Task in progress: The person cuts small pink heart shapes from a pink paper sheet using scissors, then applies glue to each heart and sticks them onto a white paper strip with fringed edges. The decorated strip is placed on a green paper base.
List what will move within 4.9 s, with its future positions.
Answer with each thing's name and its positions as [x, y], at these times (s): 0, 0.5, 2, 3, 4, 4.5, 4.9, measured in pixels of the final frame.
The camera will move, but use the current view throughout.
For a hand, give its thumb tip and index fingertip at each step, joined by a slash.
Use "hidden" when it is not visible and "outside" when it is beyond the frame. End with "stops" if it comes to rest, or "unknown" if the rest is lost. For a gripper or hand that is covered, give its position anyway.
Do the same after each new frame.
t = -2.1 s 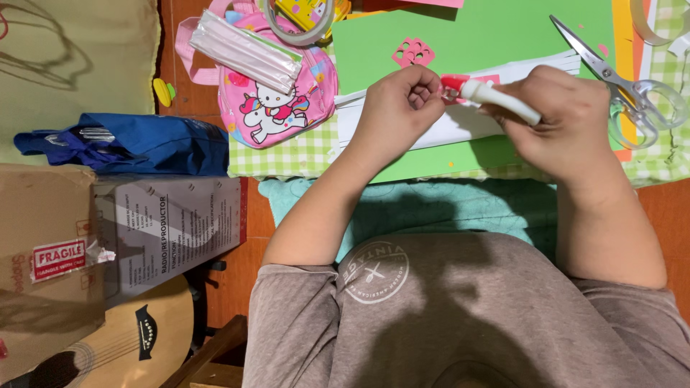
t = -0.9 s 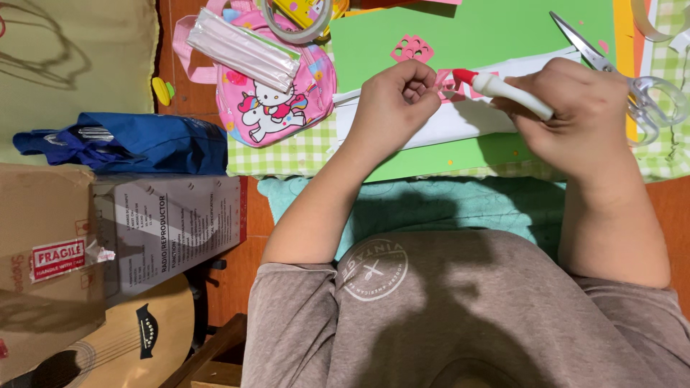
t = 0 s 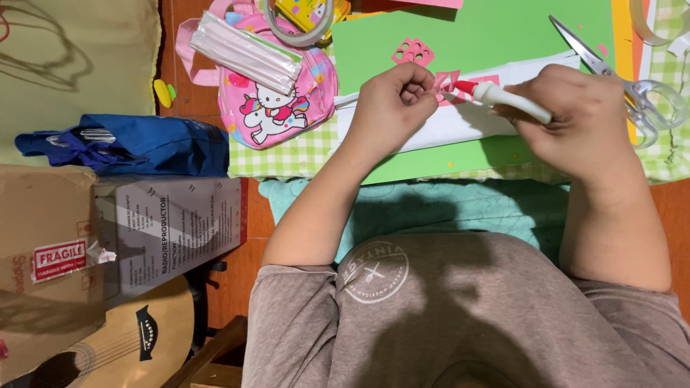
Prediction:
white glue bottle with red tip: [507, 99] [504, 103] [499, 107] [530, 21] [540, 18] stops
pink square with heart cutout: [445, 85] [445, 82] [457, 77] [429, 77] [421, 93] stops
left hand: [431, 95]/[430, 90] [430, 93]/[429, 86] [440, 91]/[441, 82] [411, 84]/[414, 77] [390, 83]/[405, 75] [413, 100]/[413, 89] [414, 103]/[420, 86]
right hand: [515, 108]/[507, 98] [515, 114]/[509, 102] [504, 115]/[505, 107] [538, 26]/outside [439, 95]/[446, 87] [444, 93]/[452, 86] [455, 109]/[437, 98]

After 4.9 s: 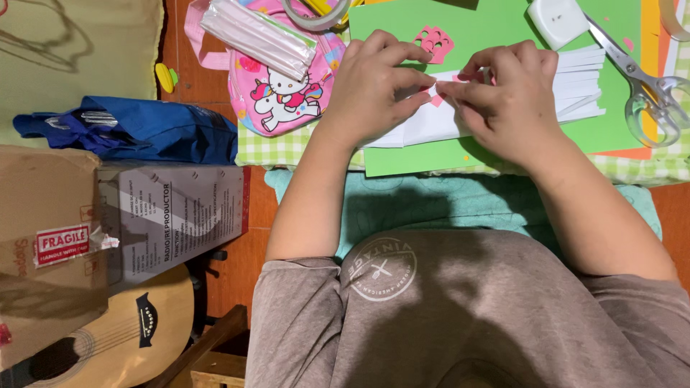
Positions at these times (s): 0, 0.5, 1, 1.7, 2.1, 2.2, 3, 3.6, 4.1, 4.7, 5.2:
left hand: [423, 99]/[429, 82] [427, 102]/[430, 88] [437, 103]/[428, 97] [441, 98]/[444, 79] [441, 100]/[444, 82] [440, 100]/[443, 84] [466, 100]/[460, 87] [462, 96]/[463, 78] [465, 100]/[473, 80] [432, 85]/[438, 59] [432, 102]/[431, 85]
right hand: [464, 106]/[446, 94] [462, 100]/[461, 87] [484, 92]/[492, 76] [489, 92]/[491, 78] [491, 81]/[483, 72] [488, 78]/[482, 68] [484, 88]/[482, 75] [517, 62]/[515, 46] [503, 89]/[505, 76] [535, 72]/[534, 58] [512, 91]/[525, 68]

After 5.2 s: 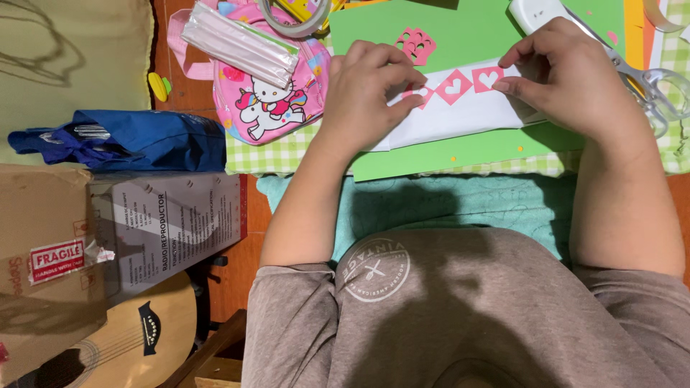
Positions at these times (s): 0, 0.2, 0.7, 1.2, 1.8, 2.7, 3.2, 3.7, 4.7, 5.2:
pink square with heart cutout: [488, 79] [488, 79] [487, 80] [489, 82] [491, 80] [485, 80] [484, 81] [479, 90] stops
left hand: [420, 102]/[418, 86] [441, 110]/[445, 88] [442, 113]/[448, 90] [444, 111]/[448, 92] [450, 112]/[458, 92] [455, 118]/[473, 86] [456, 119]/[474, 89] [449, 108]/[451, 60] [399, 111]/[406, 82] [415, 108]/[412, 87]
right hand: [499, 89]/[511, 65] [503, 80]/[516, 64] [503, 70]/[515, 67] [513, 77]/[521, 82] [517, 69]/[518, 62] [512, 88]/[508, 66] [501, 86]/[504, 68] [519, 72]/[520, 50] [441, 112]/[430, 96] [441, 122]/[425, 97]

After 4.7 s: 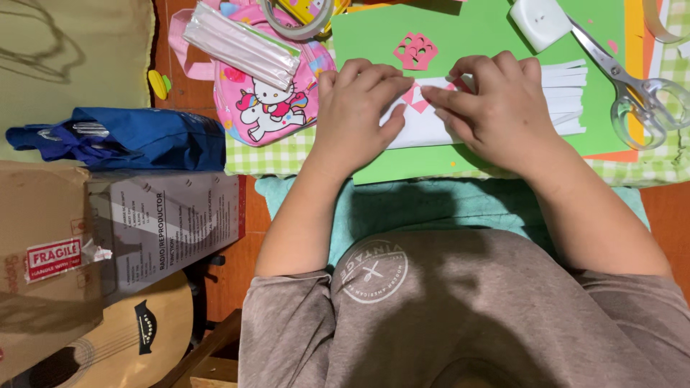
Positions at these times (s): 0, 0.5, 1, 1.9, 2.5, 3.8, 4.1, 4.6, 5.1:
left hand: [399, 112]/[406, 83] [415, 109]/[412, 89] [416, 113]/[421, 92] [425, 109]/[421, 101] [403, 102]/[396, 82] [268, 217]/[278, 227] [310, 145]/[305, 134] [420, 108]/[418, 84] [405, 68]/[404, 52]
right hand: [441, 113]/[430, 97] [440, 123]/[425, 98] [463, 112]/[449, 92] [476, 105]/[469, 89] [485, 87]/[481, 77] [516, 70]/[510, 58] [459, 98]/[462, 82] [450, 115]/[453, 93] [518, 54]/[533, 8]

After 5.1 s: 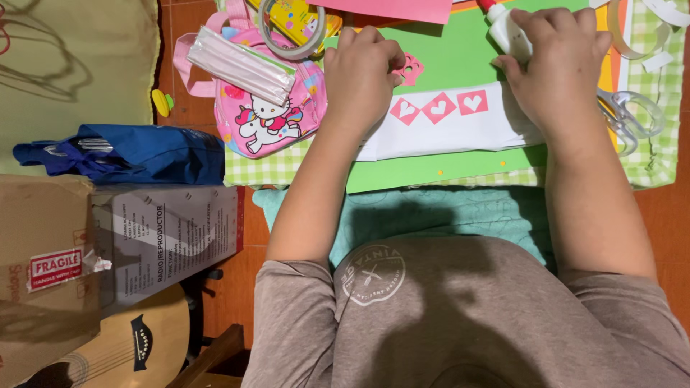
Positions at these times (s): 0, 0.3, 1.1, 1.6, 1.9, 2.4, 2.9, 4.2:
white glue bottle with red tip: [509, 32] [518, 18] [539, 37] [513, 57] [505, 63] [500, 65] [506, 62] [513, 69]
pink square with heart cutout: [408, 70] [412, 65] [442, 68] [444, 62] [439, 63] [443, 67] [445, 72] [443, 75]
left hand: [400, 79]/[399, 64] [404, 75]/[393, 65] [415, 77]/[425, 68] [426, 72]/[429, 53] [426, 71]/[415, 28] [428, 76]/[418, 29] [429, 78]/[422, 34] [429, 83]/[423, 31]
right hand: [506, 66]/[518, 24] [539, 47]/[542, 22] [543, 56]/[569, 30] [522, 71]/[553, 43] [514, 69]/[548, 52] [510, 69]/[540, 49] [510, 70]/[545, 48] [527, 76]/[546, 53]

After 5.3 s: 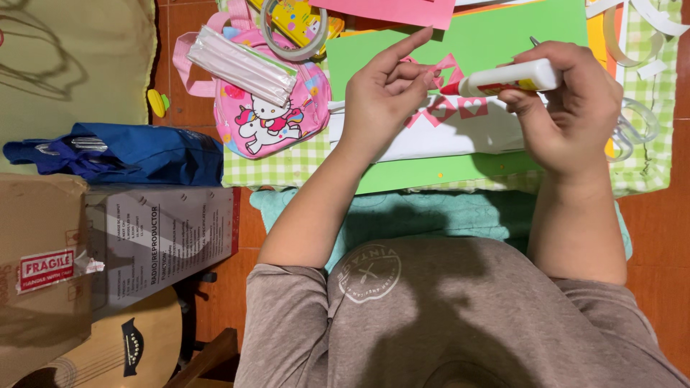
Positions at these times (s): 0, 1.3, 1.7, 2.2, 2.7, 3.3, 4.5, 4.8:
white glue bottle with red tip: [507, 79] [507, 73] [506, 69] [499, 76] [508, 69] [590, 28] [578, 30] [578, 30]
pink square with heart cutout: [447, 74] [449, 87] [441, 83] [438, 82] [431, 73] [407, 70] [493, 99] [474, 119]
left hand: [430, 79]/[425, 32] [433, 88]/[434, 37] [438, 88]/[434, 37] [439, 86]/[431, 47] [430, 85]/[419, 55] [390, 66]/[399, 54] [399, 93]/[429, 75] [425, 121]/[442, 112]
right hand: [510, 83]/[531, 60] [514, 76]/[532, 61] [511, 81]/[536, 57] [499, 86]/[527, 64] [513, 80]/[546, 53] [581, 45]/[596, 20] [504, 96]/[511, 94] [489, 118]/[497, 114]

